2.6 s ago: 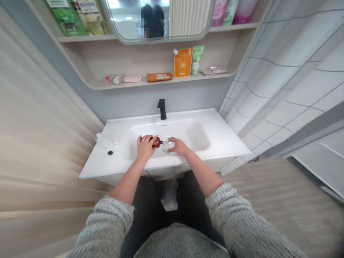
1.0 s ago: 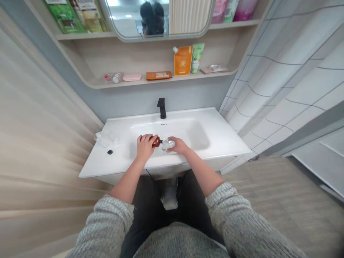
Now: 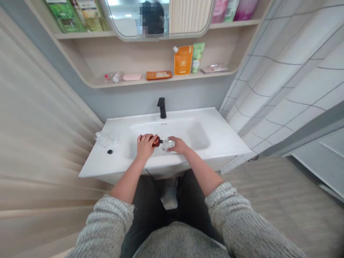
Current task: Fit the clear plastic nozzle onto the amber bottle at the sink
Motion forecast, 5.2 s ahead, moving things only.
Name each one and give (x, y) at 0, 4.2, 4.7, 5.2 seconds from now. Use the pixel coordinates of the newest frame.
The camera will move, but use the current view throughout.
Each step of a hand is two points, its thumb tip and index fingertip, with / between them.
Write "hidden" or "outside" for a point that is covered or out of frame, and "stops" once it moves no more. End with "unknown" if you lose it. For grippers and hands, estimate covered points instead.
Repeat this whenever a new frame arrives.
amber bottle: (155, 142) (92, 156) stops
small black cap: (110, 151) hidden hidden (155, 138)
left hand: (154, 145)/(158, 136) (120, 151)/(118, 151) (122, 149)/(124, 149) (156, 140)/(154, 139)

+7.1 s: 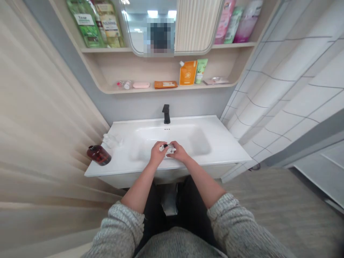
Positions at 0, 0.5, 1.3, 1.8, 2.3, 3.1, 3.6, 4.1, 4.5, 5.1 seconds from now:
small black cap: (166, 145) (166, 146) (166, 146) (166, 146) (166, 145) (166, 147) (166, 147) (165, 146) (167, 147) (121, 154)
left hand: (167, 148)/(167, 144) (167, 148)/(167, 143) (168, 148)/(166, 143) (168, 148)/(166, 143) (167, 147)/(165, 143) (169, 148)/(168, 146) (169, 147)/(167, 146) (169, 145)/(163, 147) (168, 149)/(167, 146) (122, 154)/(119, 151)

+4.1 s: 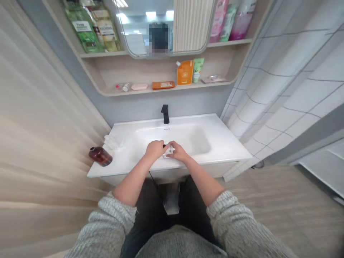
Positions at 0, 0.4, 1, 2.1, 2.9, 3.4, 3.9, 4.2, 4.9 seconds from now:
small black cap: (164, 145) (165, 147) (121, 154) hidden (120, 155) stops
left hand: (168, 145)/(163, 147) (167, 149)/(167, 146) (123, 154)/(120, 152) (133, 140)/(130, 137) (160, 144)/(163, 142) (168, 148)/(171, 143) (169, 146)/(168, 142) (169, 149)/(167, 144) (168, 149)/(167, 143)

